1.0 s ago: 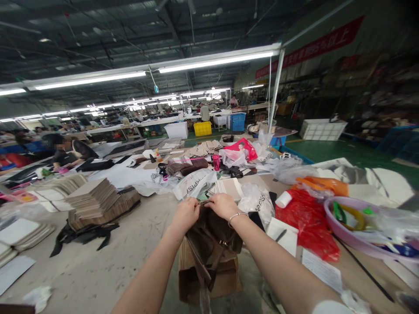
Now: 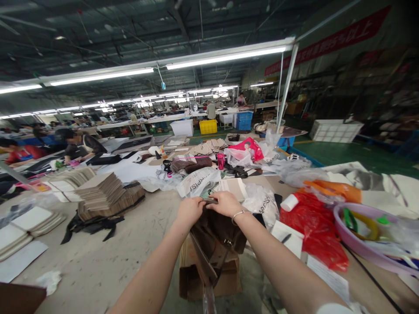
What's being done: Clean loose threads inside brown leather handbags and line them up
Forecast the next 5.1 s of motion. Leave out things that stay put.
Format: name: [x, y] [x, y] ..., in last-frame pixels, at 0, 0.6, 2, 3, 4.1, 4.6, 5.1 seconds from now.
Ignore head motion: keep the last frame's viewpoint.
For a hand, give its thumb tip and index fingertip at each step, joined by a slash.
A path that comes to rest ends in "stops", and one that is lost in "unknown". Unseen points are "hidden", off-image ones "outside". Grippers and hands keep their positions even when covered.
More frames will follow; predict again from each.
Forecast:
left hand: [204, 203]/[203, 205] [204, 202]/[201, 205] [196, 209]/[197, 207] [201, 208]/[201, 209] [199, 205]/[199, 207] stops

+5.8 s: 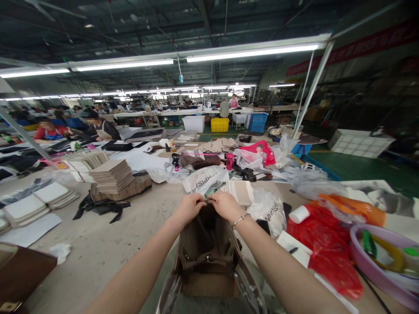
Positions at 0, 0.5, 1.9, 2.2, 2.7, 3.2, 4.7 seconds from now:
left hand: [204, 203]/[204, 204] [206, 210]/[204, 200] [206, 210]/[204, 204] [204, 214]/[204, 206] [204, 211]/[205, 205] [205, 210]/[204, 205] [206, 205]/[208, 204]
right hand: [210, 201]/[207, 200] [213, 200]/[210, 200] [210, 207]/[206, 199] [213, 204]/[207, 204] [213, 204]/[208, 205] [212, 205]/[212, 208] [213, 203]/[214, 206]

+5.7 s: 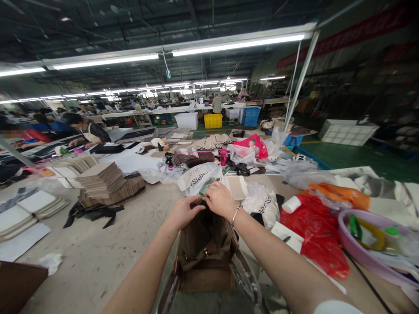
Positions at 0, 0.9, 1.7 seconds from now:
right hand: [204, 198]/[207, 199] [210, 199]/[203, 188] [209, 196]/[204, 195]

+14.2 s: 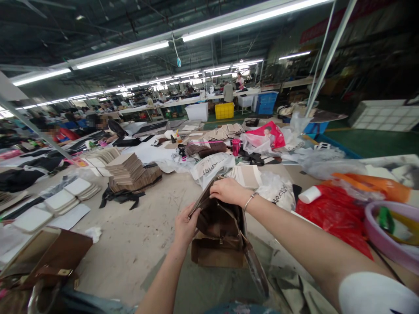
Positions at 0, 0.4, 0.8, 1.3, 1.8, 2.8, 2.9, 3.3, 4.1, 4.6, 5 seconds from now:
left hand: [199, 209]/[200, 203] [198, 207]/[199, 202] [199, 207]/[200, 202] [201, 203]/[201, 201] [198, 203]/[198, 205] [204, 194]/[203, 201] [204, 194]/[202, 201] [211, 201]/[209, 194] [209, 186]/[207, 190] [213, 189]/[210, 189] [215, 181]/[213, 183]
right hand: [211, 195]/[213, 194] [208, 192]/[211, 190] [208, 191]/[210, 186] [209, 190]/[210, 190] [207, 191]/[209, 191] [214, 183]/[215, 182] [214, 183]/[215, 182] [214, 182]/[216, 181] [220, 177]/[220, 177] stops

